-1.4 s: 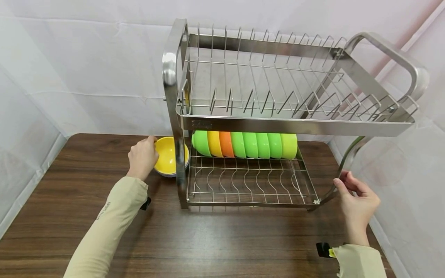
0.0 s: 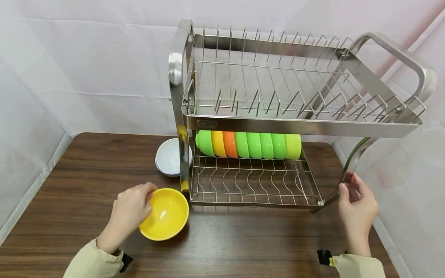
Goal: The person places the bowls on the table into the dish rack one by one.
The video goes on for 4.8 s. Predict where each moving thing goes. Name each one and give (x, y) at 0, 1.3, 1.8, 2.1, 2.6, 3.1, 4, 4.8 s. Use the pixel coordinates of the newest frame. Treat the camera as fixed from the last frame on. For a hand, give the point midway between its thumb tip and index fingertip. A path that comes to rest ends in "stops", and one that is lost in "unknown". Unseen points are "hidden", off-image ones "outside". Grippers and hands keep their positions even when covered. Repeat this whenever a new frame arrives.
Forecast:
yellow bowl: (164, 214) (215, 232) (226, 192) (225, 177) (220, 179) stops
left hand: (162, 191) (215, 199) (189, 165) (193, 170) stops
right hand: (349, 178) (237, 248) (246, 196) (245, 177) (239, 173) (239, 172) (239, 176) (324, 174)

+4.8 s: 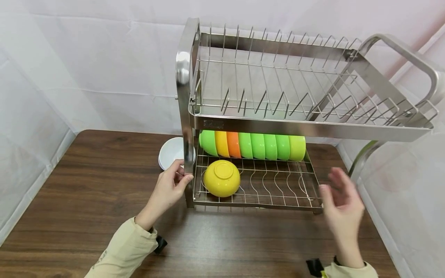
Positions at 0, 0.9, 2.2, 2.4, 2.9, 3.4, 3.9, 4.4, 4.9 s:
white bowl: (176, 154) (176, 154) (176, 143) (173, 142) (152, 168) (150, 205) (179, 232) (214, 243) (220, 242)
left hand: (197, 171) (190, 157) (177, 129) (173, 128) (153, 148) (153, 178) (183, 200) (218, 208) (226, 207)
right hand: (329, 176) (352, 178) (351, 179) (351, 179) (350, 179) (349, 181) (350, 182) (244, 249) (241, 263)

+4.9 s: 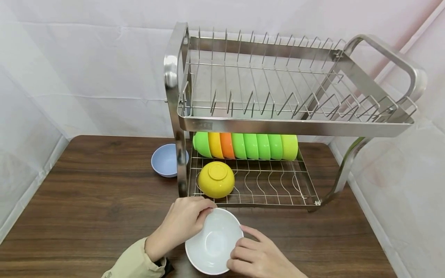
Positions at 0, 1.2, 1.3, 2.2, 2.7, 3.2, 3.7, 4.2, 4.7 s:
white bowl: (214, 241) (265, 176) (264, 177) (256, 182) stops
left hand: (220, 207) (190, 173) (190, 173) unknown
right hand: (236, 261) (284, 176) (283, 174) (274, 174) (275, 178) (315, 167) (347, 168) stops

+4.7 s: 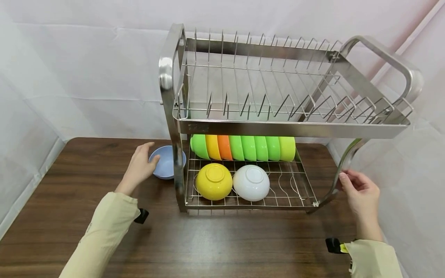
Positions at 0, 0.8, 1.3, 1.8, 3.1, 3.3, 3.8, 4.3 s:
light blue bowl: (168, 162) (167, 163) (151, 179) (152, 225) (223, 241) (226, 236) (268, 194) hidden
left hand: (165, 149) (158, 155) (143, 166) (147, 203) (217, 212) (218, 209) (184, 176) (183, 169)
right hand: (343, 172) (343, 171) (343, 173) (345, 175) (230, 269) (237, 260) (289, 206) unknown

